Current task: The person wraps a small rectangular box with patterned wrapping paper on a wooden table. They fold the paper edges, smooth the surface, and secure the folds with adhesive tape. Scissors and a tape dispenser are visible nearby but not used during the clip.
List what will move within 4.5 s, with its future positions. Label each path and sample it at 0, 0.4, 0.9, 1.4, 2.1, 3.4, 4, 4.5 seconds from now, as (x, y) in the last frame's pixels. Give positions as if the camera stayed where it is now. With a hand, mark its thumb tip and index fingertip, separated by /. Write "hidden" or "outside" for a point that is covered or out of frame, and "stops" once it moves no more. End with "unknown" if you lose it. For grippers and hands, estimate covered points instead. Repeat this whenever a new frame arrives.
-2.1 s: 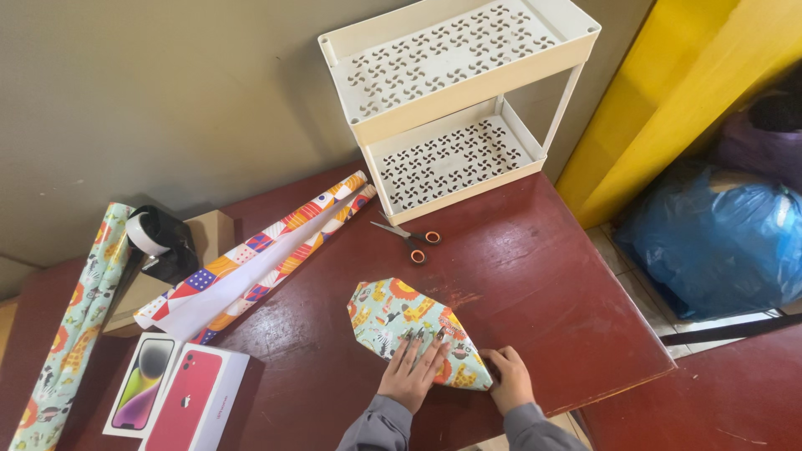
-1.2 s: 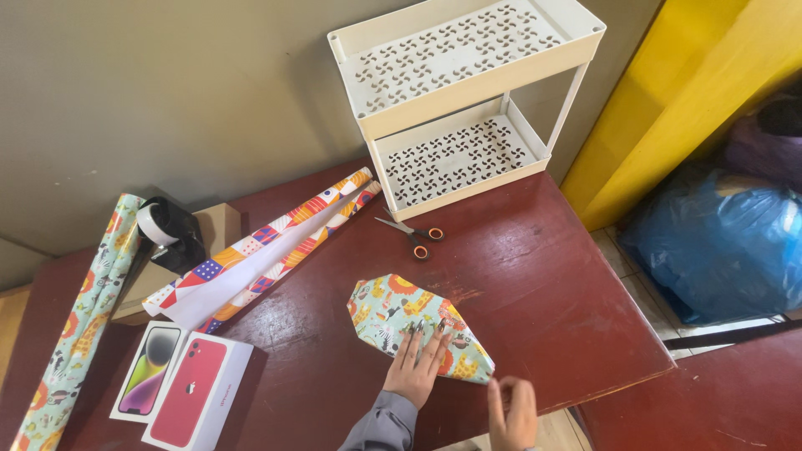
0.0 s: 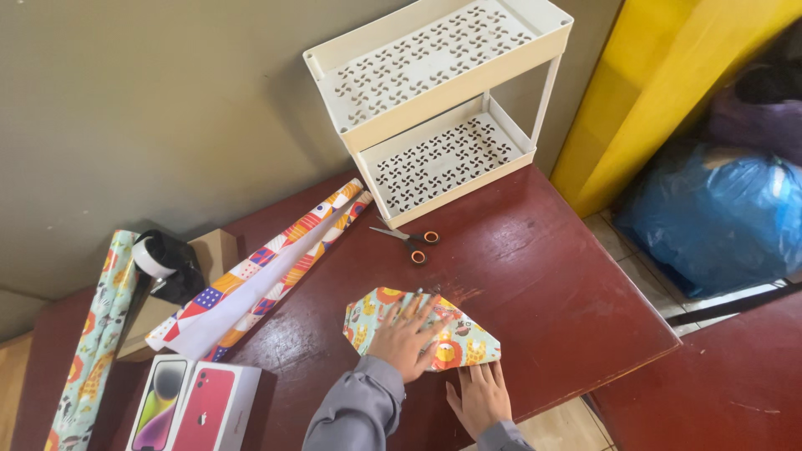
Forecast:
box wrapped in mint animal-print paper: (420, 330) (418, 330) (419, 335) (411, 334) (438, 333) (452, 340) (446, 330) (436, 323)
left hand: (437, 348)/(450, 313) (448, 354)/(445, 306) (448, 355)/(458, 319) (450, 351)/(451, 307) (451, 301)/(440, 302) (467, 293)/(459, 279) (455, 286)/(453, 287) (439, 273)/(439, 274)
right hand: (447, 384)/(462, 353) (452, 362)/(461, 341) (458, 355)/(477, 325) (493, 343)/(485, 315) (475, 326)/(469, 335) (482, 305)/(488, 309) (467, 289)/(469, 288) (466, 279)/(457, 282)

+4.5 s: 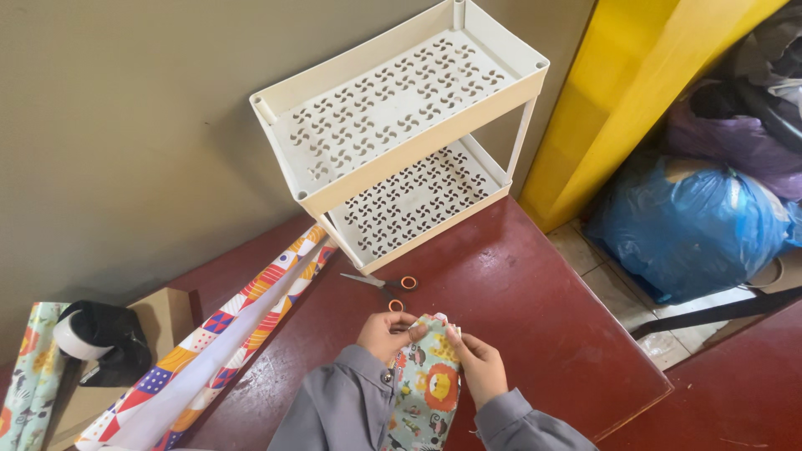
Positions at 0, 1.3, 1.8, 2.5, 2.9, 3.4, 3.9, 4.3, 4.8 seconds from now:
box wrapped in mint animal-print paper: (425, 386) (420, 390) (419, 427) (405, 443) (406, 426) (409, 421) (391, 406) (421, 386) (464, 375)
left hand: (424, 330)/(424, 327) (397, 364)/(400, 348) (380, 425)/(406, 387) (379, 428)/(389, 396) (391, 441)/(383, 417) (387, 397)/(389, 391) (353, 400)/(350, 394) (393, 386)/(392, 379) (443, 363)/(430, 334)
right hand: (453, 335)/(443, 336) (438, 352)/(432, 346) (448, 377)/(436, 373) (413, 397)/(408, 389) (413, 394)/(409, 387) (410, 398)/(406, 385) outside/(408, 406) (440, 417)/(433, 390) (465, 364)/(467, 327)

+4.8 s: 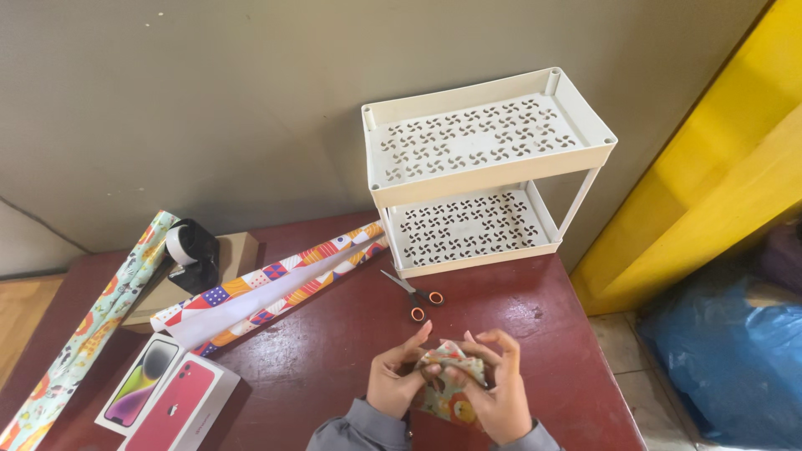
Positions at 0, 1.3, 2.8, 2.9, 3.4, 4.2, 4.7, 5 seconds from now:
left hand: (436, 367)/(433, 339) outside/(452, 445) (440, 439)/(442, 438) (440, 438)/(442, 438) (437, 441)/(445, 439) (437, 446)/(420, 423) outside/(442, 442) outside/(440, 450)
right hand: (453, 372)/(466, 341) outside (462, 448)/(472, 443) (463, 447)/(472, 443) (461, 439)/(462, 440) (467, 445)/(497, 439) outside/(463, 445) outside

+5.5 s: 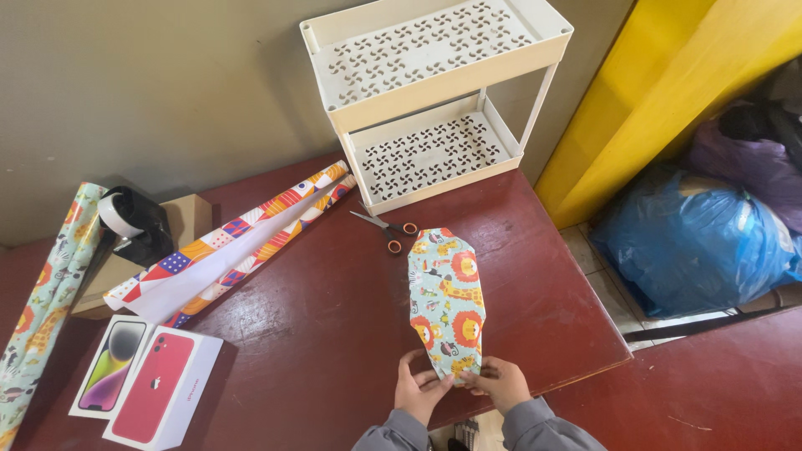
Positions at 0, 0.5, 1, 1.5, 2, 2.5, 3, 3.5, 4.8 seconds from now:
box wrapped in mint animal-print paper: (446, 303) (445, 304) (446, 306) (449, 305) (447, 306) (446, 304) (447, 287) (441, 302) (429, 304)
left hand: (449, 379)/(425, 357) (449, 379)/(445, 375) (449, 380)/(444, 372) (447, 375)/(448, 372) (447, 377)/(446, 374) (444, 354)/(434, 348) (434, 296)/(426, 295) (429, 285)/(420, 284) (402, 282)/(419, 271)
right hand: (466, 375)/(467, 368) (464, 377)/(479, 372) (470, 368)/(464, 368) (471, 368)/(467, 366) (468, 377)/(466, 373) (465, 356)/(463, 347) (467, 298)/(465, 313) (464, 283)/(462, 301) (440, 293)/(432, 299)

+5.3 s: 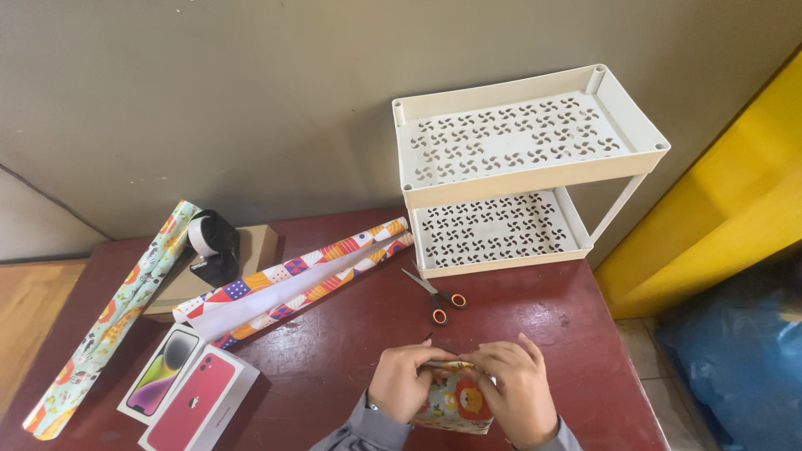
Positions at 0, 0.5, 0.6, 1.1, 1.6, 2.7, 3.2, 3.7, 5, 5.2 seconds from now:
box wrapped in mint animal-print paper: (454, 396) (452, 392) (450, 388) (422, 380) (373, 387) (368, 379) stops
left hand: (430, 366)/(452, 356) (423, 373)/(430, 357) (421, 376)/(428, 361) (376, 370)/(380, 360) (336, 373)/(335, 370) (212, 280)/(196, 274) (219, 271)/(226, 277) (232, 285)/(223, 276) (206, 271)/(220, 278) (212, 277)/(217, 282)
right hand: (472, 372)/(468, 356) (478, 370)/(467, 358) (472, 368)/(464, 352) (398, 356)/(395, 353) (342, 361)/(343, 357) (327, 369)/(326, 363) (328, 369)/(328, 362) (328, 369)/(327, 362) (322, 365)/(322, 360) (321, 365)/(320, 359)

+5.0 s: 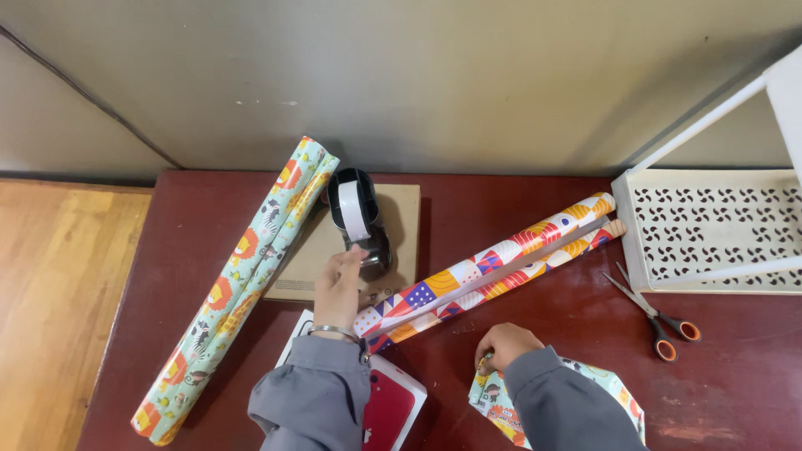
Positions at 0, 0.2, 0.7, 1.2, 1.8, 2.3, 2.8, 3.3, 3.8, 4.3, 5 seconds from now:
black tape dispenser: (358, 222) (363, 227) (365, 226) (367, 227) (385, 230) (385, 230) (386, 231) (384, 231) (380, 231) stops
left hand: (354, 251)/(363, 257) (363, 261)/(357, 261) (353, 250)/(353, 251) (352, 263)/(351, 259) (337, 271)/(340, 269) (336, 262)/(340, 268) (330, 275)/(332, 277) (331, 282)/(338, 280) (343, 278)/(347, 276) stops

